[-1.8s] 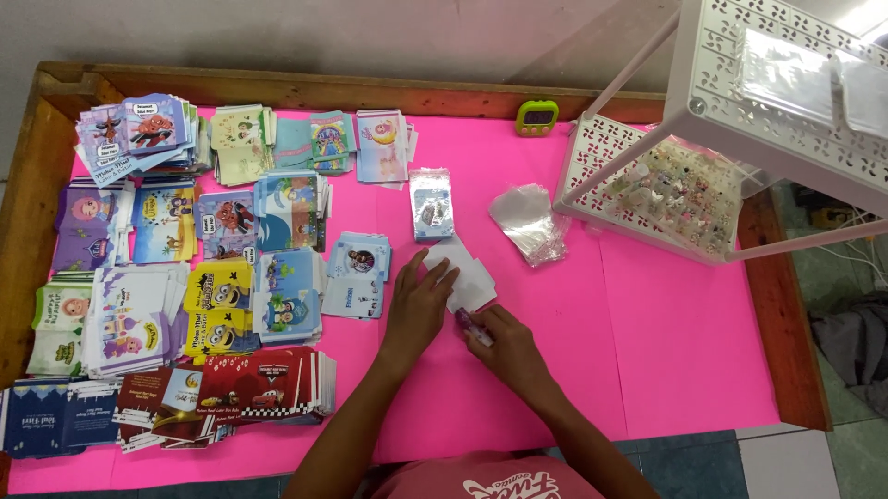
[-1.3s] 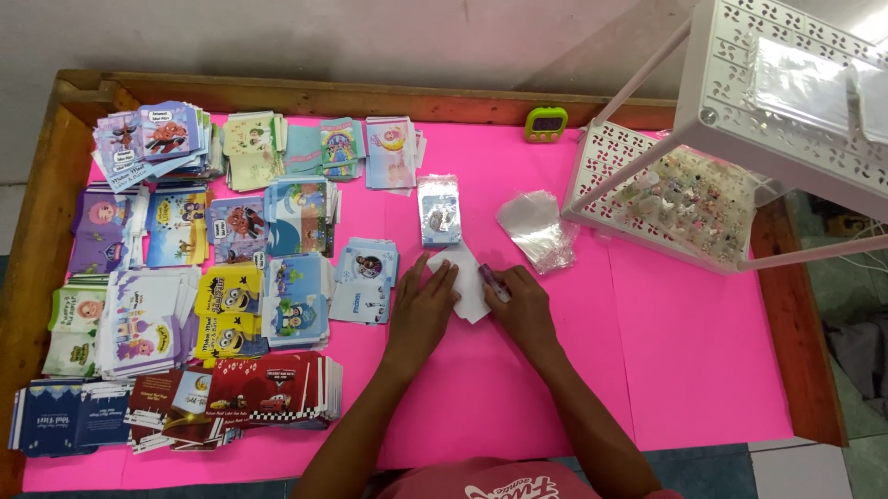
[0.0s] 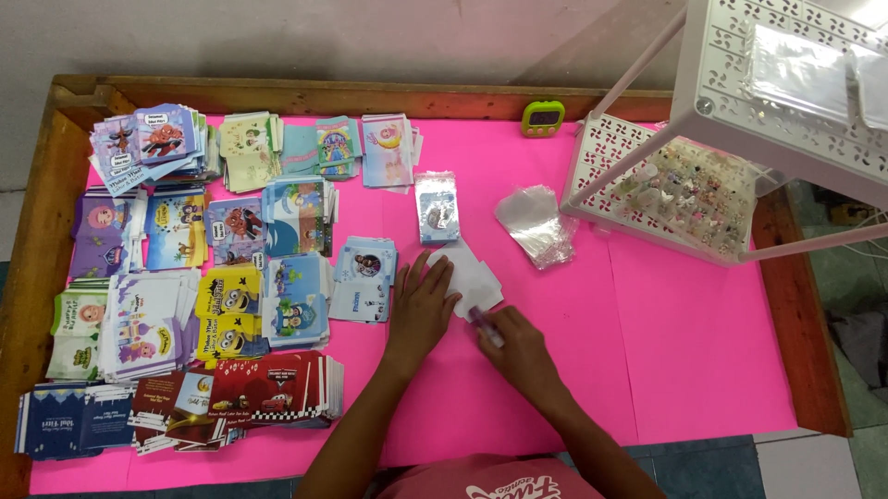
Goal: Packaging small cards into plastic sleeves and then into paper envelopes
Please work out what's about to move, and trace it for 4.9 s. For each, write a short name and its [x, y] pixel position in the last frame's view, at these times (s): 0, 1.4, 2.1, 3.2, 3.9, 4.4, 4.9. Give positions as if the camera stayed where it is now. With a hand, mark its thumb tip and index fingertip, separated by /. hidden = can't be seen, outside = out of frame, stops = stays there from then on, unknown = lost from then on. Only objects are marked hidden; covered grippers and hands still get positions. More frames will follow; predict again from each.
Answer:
small purple glue stick: [486, 327] [492, 322] [505, 301] [488, 326] [493, 320] [492, 281] [494, 283]
left hand: [460, 292]/[453, 267] [457, 294]/[465, 279] stops
right hand: [477, 333]/[480, 322] [484, 325]/[488, 317] [494, 305]/[503, 295] [483, 331]/[486, 317] [484, 325]/[490, 313] [486, 285]/[492, 276] [487, 286]/[493, 276]

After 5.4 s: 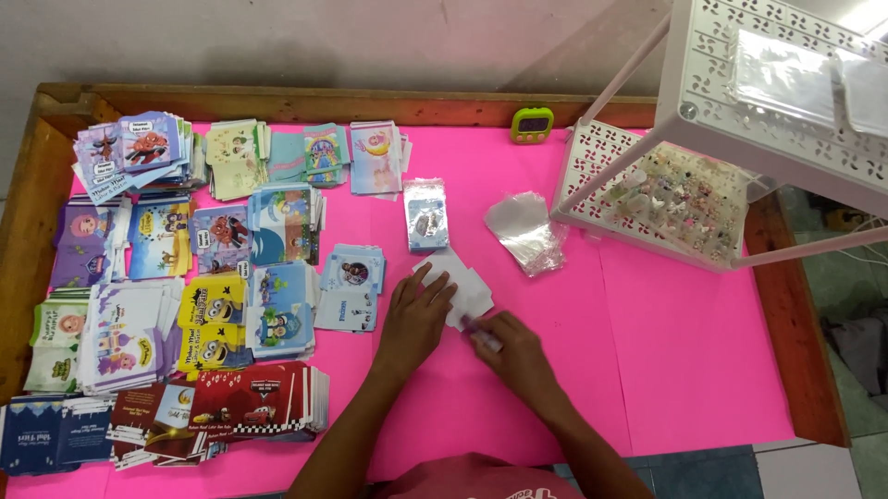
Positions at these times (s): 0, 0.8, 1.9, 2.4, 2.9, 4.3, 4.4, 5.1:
small purple glue stick: [480, 334] [522, 291] [579, 288] [575, 278] stops
left hand: [447, 304]/[455, 288] [445, 306]/[455, 290] [462, 351]/[454, 310] [459, 347]/[453, 311] [449, 335]/[451, 311] [426, 338]/[446, 312] stops
right hand: [471, 340]/[473, 329] [507, 285]/[512, 271] [561, 291]/[587, 272] [552, 296]/[602, 267] [474, 337]/[473, 317] [468, 330]/[467, 332] [449, 336]/[453, 348] [452, 340]/[460, 349]

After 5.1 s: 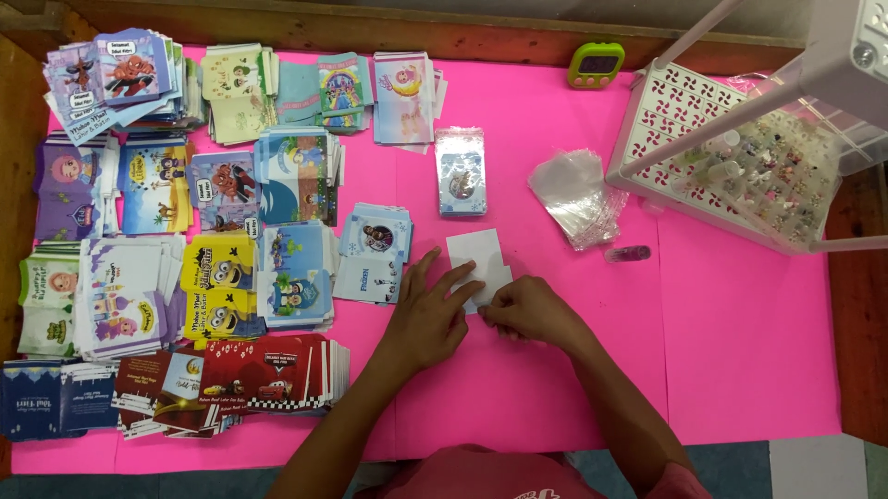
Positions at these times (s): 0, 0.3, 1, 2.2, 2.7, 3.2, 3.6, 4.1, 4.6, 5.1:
left hand: [458, 315]/[480, 286] [457, 315]/[480, 287] [459, 310]/[483, 286] [460, 311]/[482, 287] [461, 307]/[482, 286] [485, 315]/[488, 287] [495, 291]/[496, 266] [508, 284]/[501, 262] [508, 290]/[492, 265] [505, 290]/[489, 269]
right hand: [486, 318]/[494, 329] [504, 314]/[512, 326] [476, 322]/[482, 334] [474, 316]/[481, 332] [521, 308]/[527, 325] [513, 282]/[520, 251] [509, 277]/[510, 260] [512, 278]/[512, 262] [518, 273]/[522, 263] [485, 258]/[500, 276]

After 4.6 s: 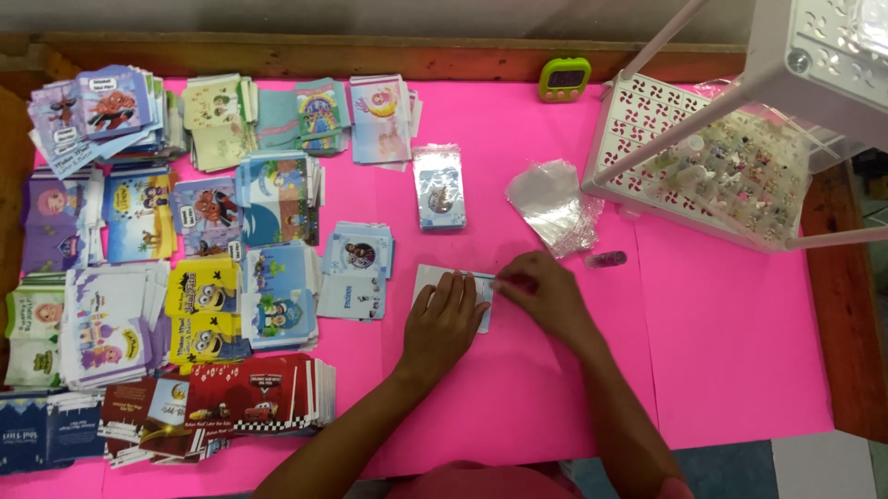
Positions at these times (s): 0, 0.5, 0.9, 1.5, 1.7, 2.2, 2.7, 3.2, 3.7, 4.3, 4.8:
light blue Frozen paper envelope with white inside: [454, 297] [452, 297] [452, 298] [453, 299] [455, 302] [475, 331] [467, 331] [468, 328] [476, 318] [470, 329] [472, 327]
left hand: [488, 304]/[471, 280] [484, 304]/[469, 284] [492, 311]/[467, 280] [491, 310]/[467, 279] [483, 307]/[466, 279] [465, 297]/[459, 289] [459, 292]/[461, 295] [457, 309]/[453, 312] [460, 301]/[461, 298] [458, 307]/[454, 309] [461, 294]/[462, 295]
right hand: [496, 287]/[500, 276] [464, 273]/[480, 290] [481, 279]/[493, 296] [491, 288]/[496, 272] [490, 285]/[491, 276] [471, 290]/[471, 275] [472, 290]/[468, 287] [478, 283]/[475, 287] [485, 277]/[486, 278] [476, 284]/[473, 288] [480, 281]/[477, 284]

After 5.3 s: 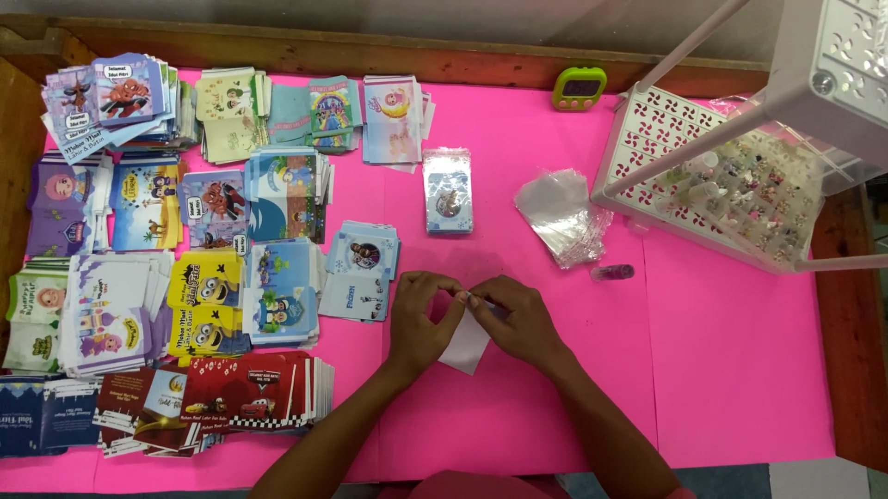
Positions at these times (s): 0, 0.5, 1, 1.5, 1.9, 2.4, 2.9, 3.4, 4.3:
light blue Frozen paper envelope with white inside: [466, 334] [462, 333] [461, 316] [457, 281] [464, 279] [479, 270] [477, 267] [477, 269] [474, 321]
left hand: [459, 296]/[461, 296] [446, 296]/[449, 300] [430, 279]/[433, 281] [429, 277]/[434, 262] [431, 286]/[437, 263] [448, 290]/[457, 271] [464, 294]/[453, 273] [458, 294]/[450, 272] [464, 298]/[459, 289]
right hand: [472, 296]/[466, 302] [482, 306]/[484, 318] [484, 297]/[488, 287] [500, 274]/[504, 244] [483, 293]/[479, 281] [489, 282]/[503, 262] [472, 300]/[505, 240] [501, 284]/[535, 227] [476, 305]/[468, 300]

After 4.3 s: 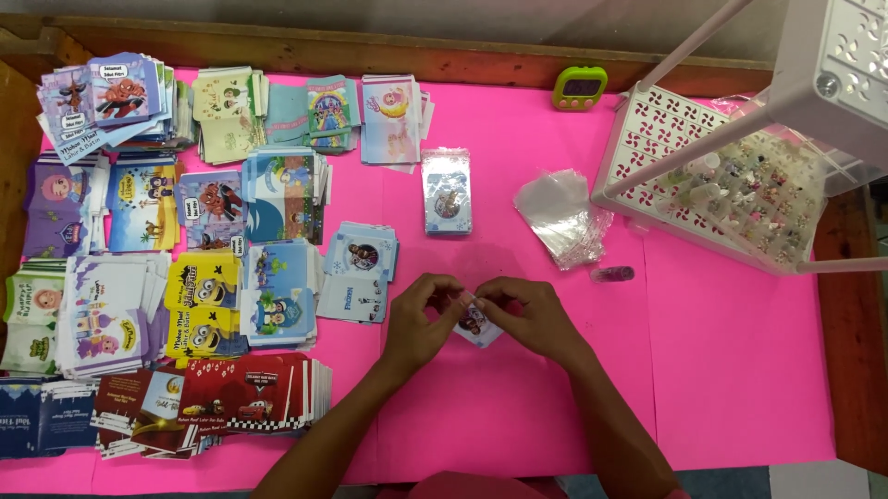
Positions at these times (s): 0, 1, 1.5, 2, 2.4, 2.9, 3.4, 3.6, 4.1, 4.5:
light blue Frozen paper envelope with white inside: [477, 320] [465, 308] [480, 280] [480, 276] [472, 269] [488, 301] [490, 291] stops
clear plastic sleeve: hidden hidden hidden hidden hidden [566, 212] [567, 217] [485, 251] [426, 272] [434, 270]
left hand: [467, 297]/[462, 288] [436, 281]/[442, 288] [457, 285]/[454, 293] [458, 283]/[454, 288] [451, 282]/[449, 282] [471, 297]/[465, 275] [473, 305]/[467, 273] [474, 307]/[461, 263] [425, 273]/[434, 258] [437, 279]/[432, 260]
right hand: [479, 304]/[471, 298] [499, 289]/[499, 285] [481, 295]/[489, 259] [471, 300]/[492, 258] [500, 280]/[525, 248] [528, 242]/[553, 216] [524, 252]/[555, 217] [476, 295]/[490, 256] [477, 290]/[498, 260] [486, 288]/[491, 265]

